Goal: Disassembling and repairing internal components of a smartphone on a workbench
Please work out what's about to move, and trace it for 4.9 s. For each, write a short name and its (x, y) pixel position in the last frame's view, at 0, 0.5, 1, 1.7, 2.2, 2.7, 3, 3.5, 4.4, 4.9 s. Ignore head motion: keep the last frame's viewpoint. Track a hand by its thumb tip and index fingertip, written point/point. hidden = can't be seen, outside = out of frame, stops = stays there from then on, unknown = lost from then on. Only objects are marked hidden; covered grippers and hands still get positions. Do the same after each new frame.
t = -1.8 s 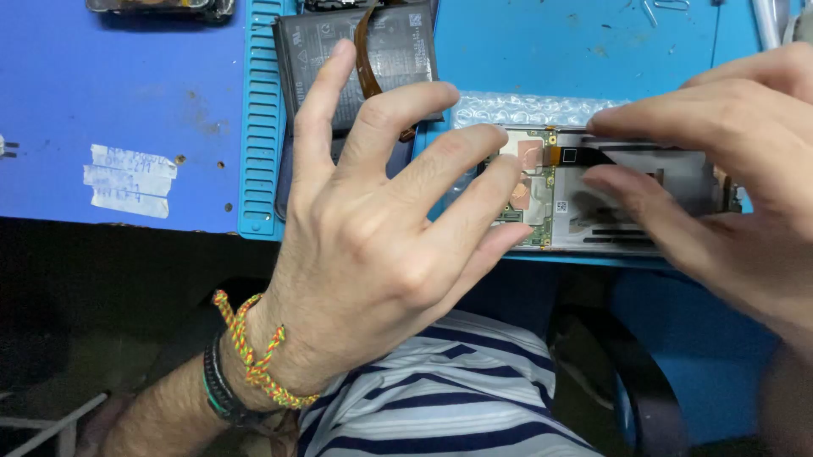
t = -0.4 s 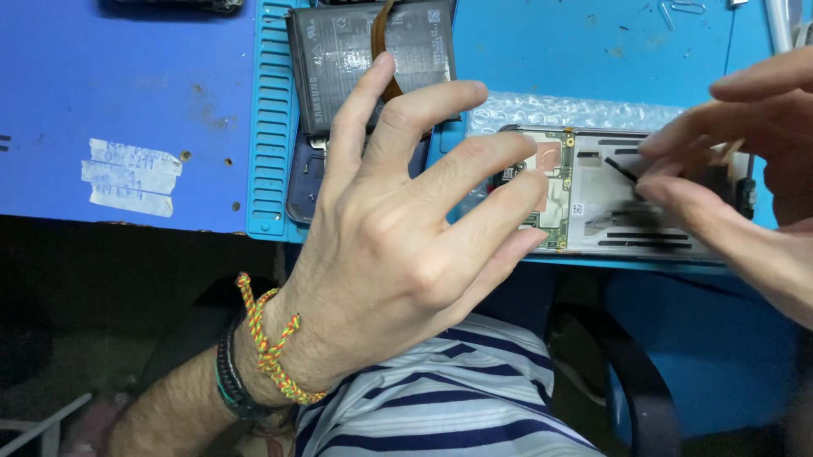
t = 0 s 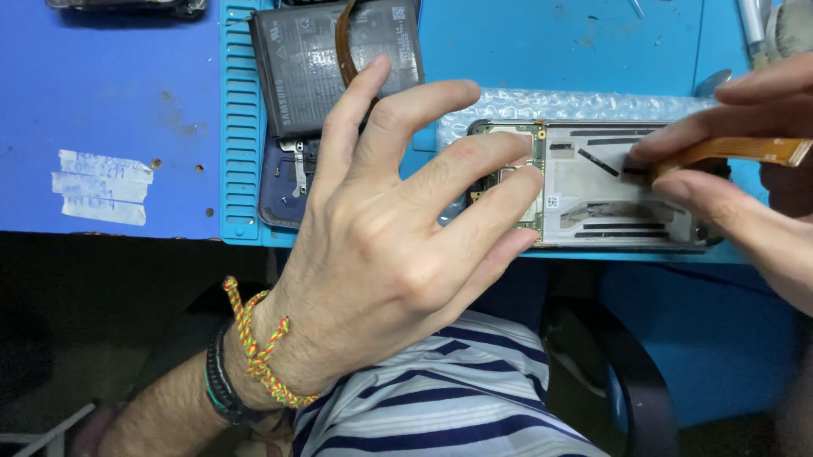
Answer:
short black flex cable with white square mark: (705, 150) (646, 150) (589, 162) (597, 192) (609, 191) (604, 189) (602, 185) (600, 185) (590, 171) (586, 162)
left hand: (535, 212)/(523, 179) (541, 200)/(533, 171) (551, 192)/(530, 151) (541, 182)/(529, 140) (572, 190)/(536, 153) (562, 188)/(533, 149) (555, 188)/(533, 151) (574, 196)/(535, 144) (614, 259)/(521, 167) (602, 221)/(522, 159)
right hand: (681, 186)/(705, 86) (642, 152)/(664, 138) (591, 181)/(597, 152) (607, 205)/(606, 174) (619, 205)/(629, 184) (613, 206)/(618, 186) (615, 199)/(620, 177) (608, 203)/(613, 176) (598, 179)/(600, 176) (597, 182)/(603, 161)

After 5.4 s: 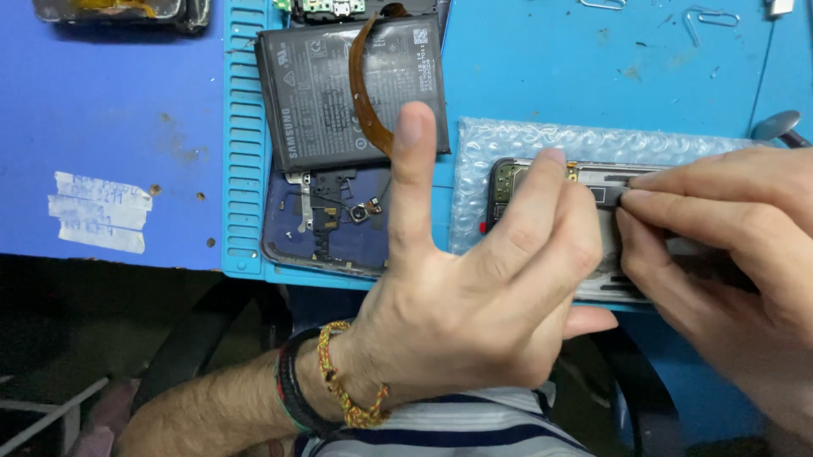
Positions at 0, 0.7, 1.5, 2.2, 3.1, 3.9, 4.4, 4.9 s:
short black flex cable with white square mark: (614, 197) (626, 198) (652, 209) (643, 207) stops
long amber and black flex cable: (358, 86) (358, 86) (358, 86) (358, 86) (362, 99) (519, 181) (678, 264) (658, 265)
left hand: (657, 309)/(556, 216) (655, 354)/(586, 183) (626, 331)/(545, 212) (148, 303)/(97, 190) (364, 119)/(377, 127) unknown
right hand: (615, 213)/(640, 193) (631, 202)/(652, 191) (633, 197)/(649, 197) (808, 188)/(789, 166) unknown

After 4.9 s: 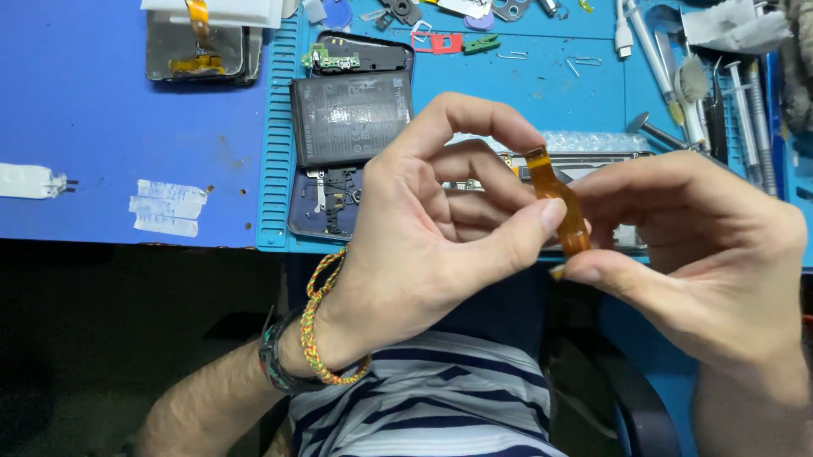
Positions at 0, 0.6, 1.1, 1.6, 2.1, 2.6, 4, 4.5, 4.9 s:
long amber and black flex cable: (561, 203) (561, 201) (556, 207) (600, 206) (593, 222) (595, 229) (587, 205) (575, 280) (569, 316)
left hand: (561, 214)/(533, 147) (536, 201)/(515, 120) (556, 219)/(537, 131) (565, 296)/(571, 281) (558, 319)/(558, 308) (553, 322)/(555, 313) (558, 259)/(560, 261) (530, 310)/(519, 263) (526, 297)/(502, 317)
right hand: (569, 263)/(592, 188) (592, 242)/(587, 190) (573, 251)/(584, 222) (617, 189)/(625, 167) (633, 182)/(608, 170) (606, 206)/(621, 162) (592, 189)/(640, 121) (585, 270)/(572, 247) (565, 361)/(549, 298)

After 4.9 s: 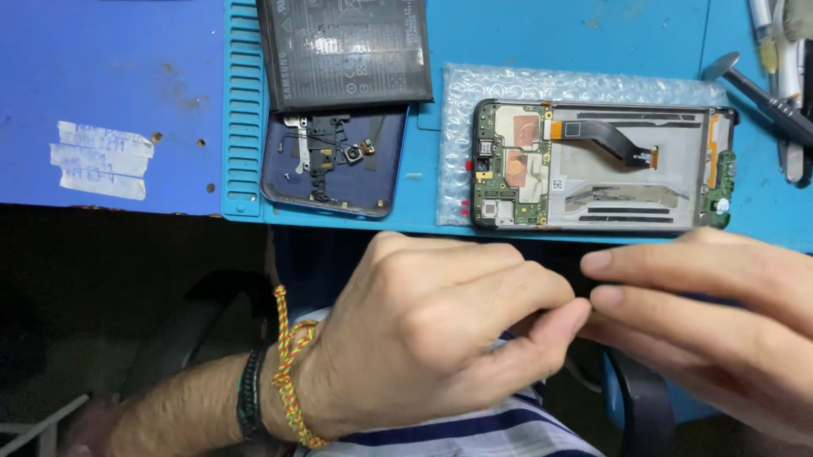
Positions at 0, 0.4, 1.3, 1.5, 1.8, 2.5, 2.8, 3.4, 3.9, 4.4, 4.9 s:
long amber and black flex cable: (611, 307) (593, 336) (575, 213) (584, 215) (589, 225) (569, 213) (566, 212) (563, 208) stops
left hand: (580, 297)/(543, 320) (583, 361)/(579, 350) (478, 244)/(519, 216) (509, 255)/(527, 234) (530, 227)/(527, 229) (540, 206)/(522, 204) (537, 207)/(518, 210) (520, 206)/(521, 203) (512, 183)/(516, 195) (506, 227)/(533, 218) (487, 235)/(530, 214)
right hand: (601, 360)/(597, 290) (608, 378)/(607, 325) (619, 247)/(604, 205) (618, 236)/(596, 197) (615, 238)/(590, 208) (606, 234)/(582, 206) (605, 230)/(579, 205) (600, 229)/(576, 202) (601, 228)/(574, 202) (590, 231)/(565, 199) (607, 222)/(587, 187)

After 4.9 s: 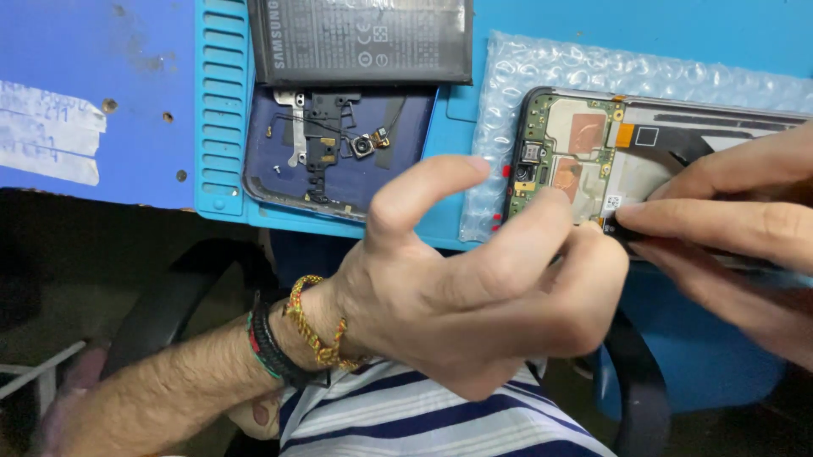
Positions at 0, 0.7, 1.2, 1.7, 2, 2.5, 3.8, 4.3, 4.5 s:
long amber and black flex cable: (621, 230) (716, 225) (734, 220) (726, 220) (774, 225) (756, 232) (800, 215) (778, 217) (773, 215)
left hand: (537, 284)/(594, 256) (640, 291)/(616, 235) (649, 305)/(619, 231) (629, 295)/(604, 234) (767, 322)/(738, 249) outside outside outside outside
right hand: (661, 244)/(644, 200) (768, 257)/(772, 186) (781, 255)/(786, 196) (805, 251)/outside outside (804, 262)/outside (756, 310)/(758, 255) (770, 336)/(747, 275) (765, 337)/(744, 276)

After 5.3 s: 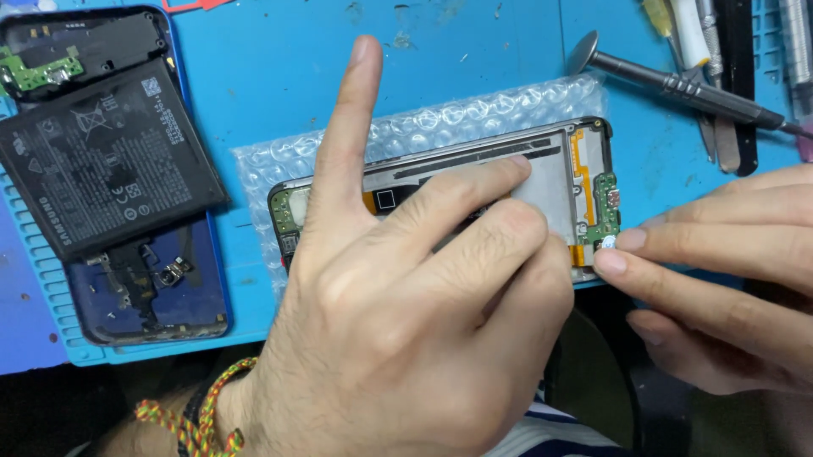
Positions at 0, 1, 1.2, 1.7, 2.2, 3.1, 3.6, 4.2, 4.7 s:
left hand: (531, 236)/(527, 248) (527, 228)/(525, 247) (525, 230)/(524, 250) (526, 227)/(522, 248) (525, 223)/(521, 250) (525, 203)/(523, 237) (512, 214)/(510, 249) (518, 205)/(514, 245) (517, 207)/(515, 248)
right hand: (648, 331)/(604, 268) (646, 323)/(603, 268) (646, 323)/(597, 266) (635, 317)/(591, 254) (620, 304)/(589, 247) (626, 282)/(600, 253) (670, 303)/(623, 261) (640, 291)/(599, 252) (623, 282)/(599, 253)

